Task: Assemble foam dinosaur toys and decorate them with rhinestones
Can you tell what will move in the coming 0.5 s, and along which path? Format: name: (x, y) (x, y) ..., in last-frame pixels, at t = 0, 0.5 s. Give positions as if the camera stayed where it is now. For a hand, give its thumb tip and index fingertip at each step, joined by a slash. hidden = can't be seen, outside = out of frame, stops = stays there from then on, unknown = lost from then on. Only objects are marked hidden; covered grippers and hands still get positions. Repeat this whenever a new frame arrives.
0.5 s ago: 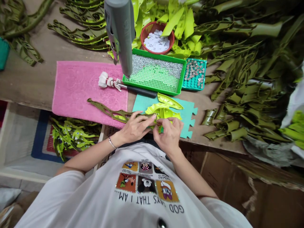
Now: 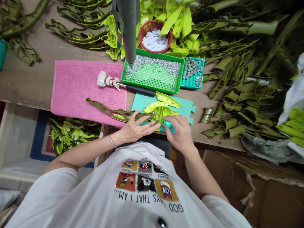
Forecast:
small teal and red tool: (169, 126) (172, 131)
right hand: (165, 125)/(162, 121) (164, 127)/(163, 127)

